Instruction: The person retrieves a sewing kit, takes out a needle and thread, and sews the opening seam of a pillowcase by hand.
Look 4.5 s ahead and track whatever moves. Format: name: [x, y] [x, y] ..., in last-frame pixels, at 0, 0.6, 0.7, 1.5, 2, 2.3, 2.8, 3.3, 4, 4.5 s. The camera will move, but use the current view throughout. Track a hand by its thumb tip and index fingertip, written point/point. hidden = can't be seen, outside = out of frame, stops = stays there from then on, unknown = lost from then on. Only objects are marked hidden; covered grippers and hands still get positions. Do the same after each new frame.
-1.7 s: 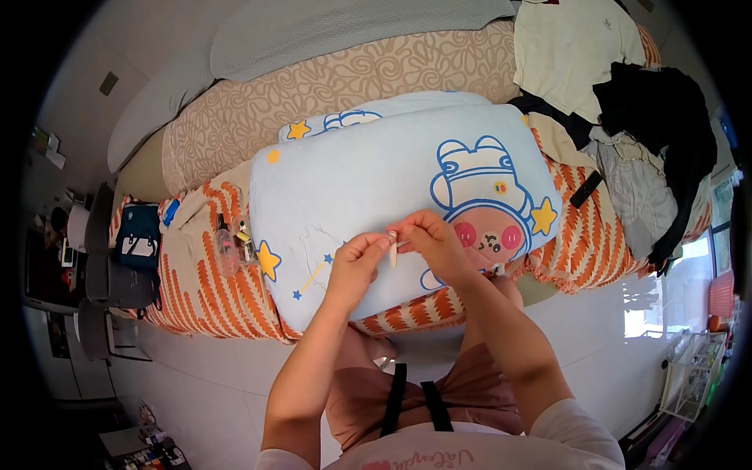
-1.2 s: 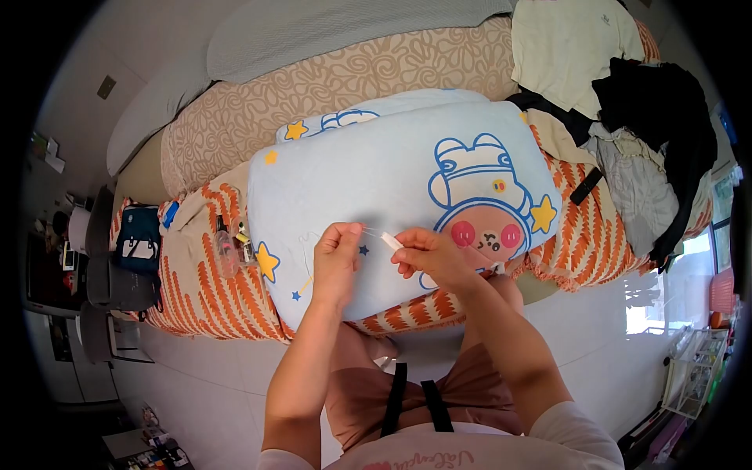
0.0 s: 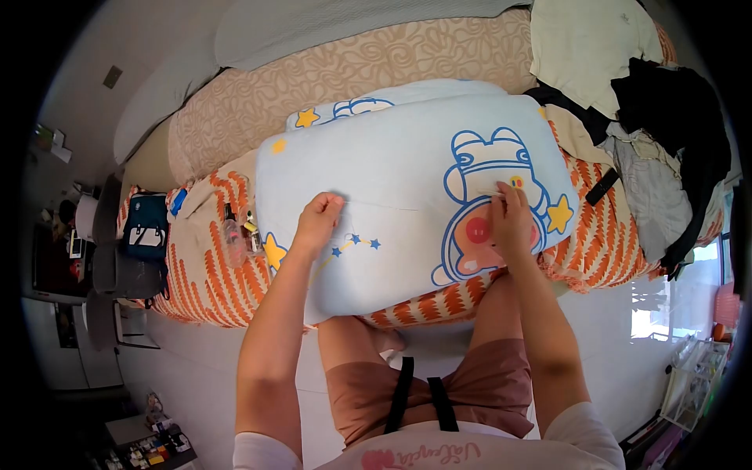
small white thread spool: [499, 195] [513, 267] stops
needle with white thread: [394, 207] [385, 208] [385, 207] [367, 192] [345, 229] [322, 255] hidden hidden hidden [480, 338]
left hand: [340, 199]/[342, 206] [360, 244]/[364, 234] [361, 243]/[366, 236] [157, 230]/[156, 229] [116, 288]/[118, 288] [102, 324]/[103, 325] [61, 255]/[65, 263] [42, 217]/[46, 220] [219, 250]/[217, 248] [445, 384]/[454, 333]
right hand: [496, 200]/[500, 185] [422, 217]/[422, 210] [417, 213]/[417, 206] [599, 162]/[603, 162] [665, 166]/[659, 164] [687, 168]/[685, 159] [520, 128]/[521, 139] [485, 181]/[483, 187] [481, 180]/[479, 186] [446, 371]/[448, 363]

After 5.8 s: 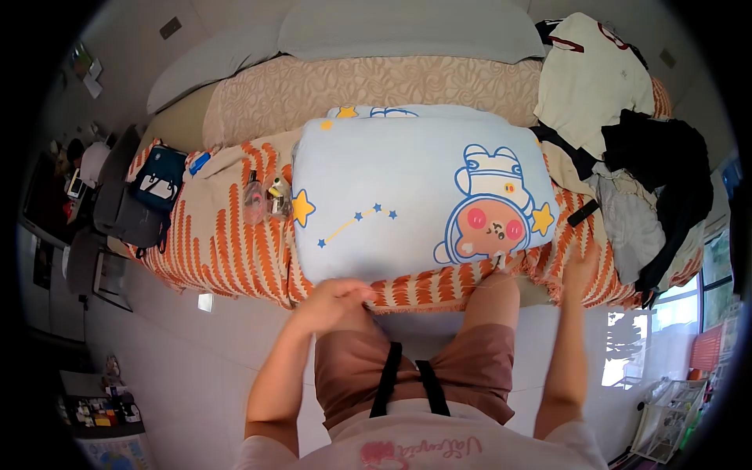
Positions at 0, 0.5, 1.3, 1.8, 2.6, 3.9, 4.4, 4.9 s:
needle with white thread: [452, 276] [408, 309] [414, 329] [448, 288] [505, 275] [552, 252] [562, 232] [500, 171]
left hand: [367, 289]/[373, 296] [381, 311]/[377, 314] [399, 332]/[397, 330] [401, 294]/[400, 296] [435, 290]/[433, 287] [523, 222]/[521, 211] [457, 169]/[452, 151] [428, 154]/[415, 134]
right hand: [575, 242]/[595, 237] [437, 304]/[440, 307] [422, 333]/[414, 298] [525, 243]/[520, 247] [576, 241]/[572, 242] [545, 240]/[540, 246] [559, 221]/[557, 224] [501, 170]/[497, 172]

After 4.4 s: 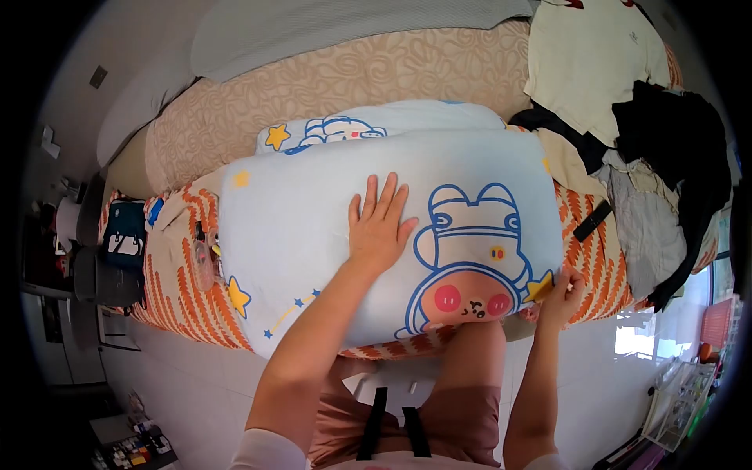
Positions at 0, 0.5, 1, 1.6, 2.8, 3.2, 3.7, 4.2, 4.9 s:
needle with white thread: [566, 282] [483, 198] [481, 200] [477, 198] [478, 198] [476, 199] [366, 330] [322, 435] [349, 426]
light blue cartoon bear pillowcase: [385, 229] [384, 230] [384, 228] [373, 240] [367, 236] [371, 241] [382, 242] stops
left hand: [414, 218]/[405, 191] [376, 190]/[355, 163] [351, 151]/[350, 149] [382, 401]/[378, 396] [426, 279]/[424, 251] [354, 270]/[333, 249] [332, 346]/[337, 334] [312, 427]/[338, 419] [300, 427]/[312, 416]
right hand: [564, 268]/[561, 270] [484, 196]/[479, 198] [482, 197]/[477, 199] [479, 196]/[475, 198] [479, 193]/[476, 197] [476, 194]/[474, 198] [412, 287]/[376, 313] [360, 409]/[318, 431] [382, 436]/[379, 431]

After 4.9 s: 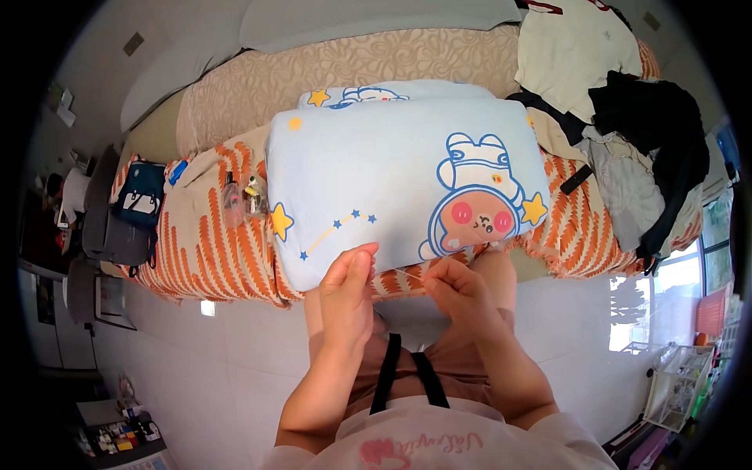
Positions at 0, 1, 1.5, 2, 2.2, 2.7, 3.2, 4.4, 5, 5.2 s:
needle with white thread: [402, 263] [418, 194] [401, 238] [377, 290] [378, 305] [424, 305] [435, 304] hidden hidden hidden
light blue cartoon bear pillowcase: [402, 182] [402, 182] [402, 182] [402, 182] [402, 182] [402, 182] [402, 182] [409, 175] [435, 243] [426, 238]
left hand: [360, 254]/[371, 246] [398, 203]/[401, 172] [388, 239]/[390, 228] [360, 301]/[366, 291] [363, 305]/[364, 303] [171, 252]/[170, 251] [150, 259]/[150, 262] [261, 218]/[257, 198] [283, 243]/[277, 246] [301, 244]/[287, 246]
right hand: [428, 284]/[424, 284] [424, 191]/[425, 196] [407, 237]/[409, 242] [385, 293]/[386, 296] [390, 307]/[392, 308] [583, 322]/[585, 321] [623, 300]/[624, 306] [562, 165]/[560, 160] [593, 222]/[589, 232] [544, 218]/[551, 229]

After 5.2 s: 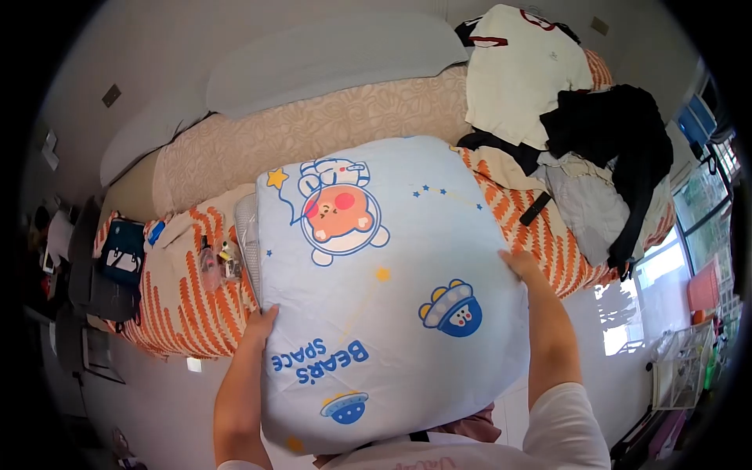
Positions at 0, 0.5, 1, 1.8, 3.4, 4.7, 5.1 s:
needle with white thread: hidden hidden hidden [351, 282] [430, 313] hidden hidden
light blue cartoon bear pillowcase: [394, 288] [384, 326] [376, 317] [376, 317] [376, 317] [376, 317] [377, 296]
left hand: [274, 306]/[262, 307] [274, 420]/[264, 396] [328, 305]/[331, 298] [326, 279]/[328, 281] [320, 333]/[316, 323] [232, 312]/[213, 298] [258, 298]/[245, 279]
right hand: [504, 254]/[512, 263] [530, 351]/[544, 351] [452, 237]/[449, 236] [370, 282]/[367, 272] [585, 281]/[585, 281] [655, 82]/[647, 76] [487, 211]/[490, 219]

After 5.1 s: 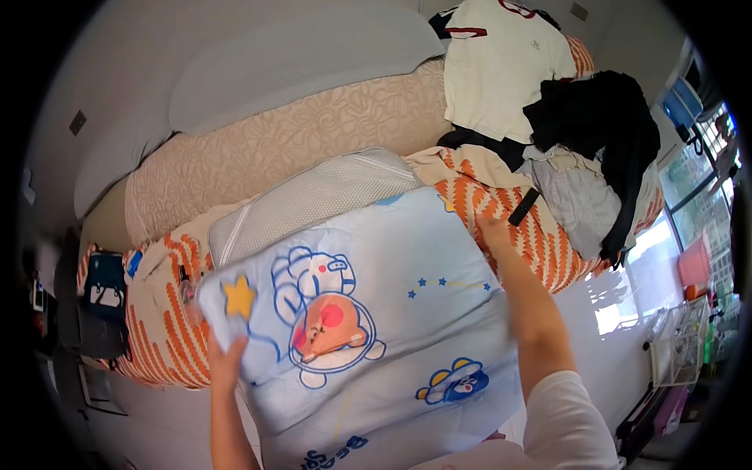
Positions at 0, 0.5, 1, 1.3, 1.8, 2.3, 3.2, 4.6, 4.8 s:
needle with white thread: hidden hidden hidden hidden hidden hidden [367, 427] [369, 382] [371, 378]
light blue cartoon bear pillowcase: [367, 317] [355, 311] [377, 346] [375, 357] [372, 357] [365, 354] [367, 364] [369, 359] [368, 356]
left hand: [243, 341]/[226, 320] [149, 384]/[141, 376] [366, 371]/[340, 338] [372, 420]/[335, 387] [367, 435]/[353, 413] [369, 416]/[356, 398] [371, 454]/[363, 440] [364, 410]/[368, 400] [368, 405]/[372, 397]
right hand: [476, 217]/[479, 225] [448, 219]/[458, 205] [432, 387]/[454, 348] [408, 380]/[434, 359] [418, 411]/[442, 389] [569, 216]/[566, 186] [390, 419]/[380, 422] [384, 392]/[378, 389] [389, 388]/[381, 387]

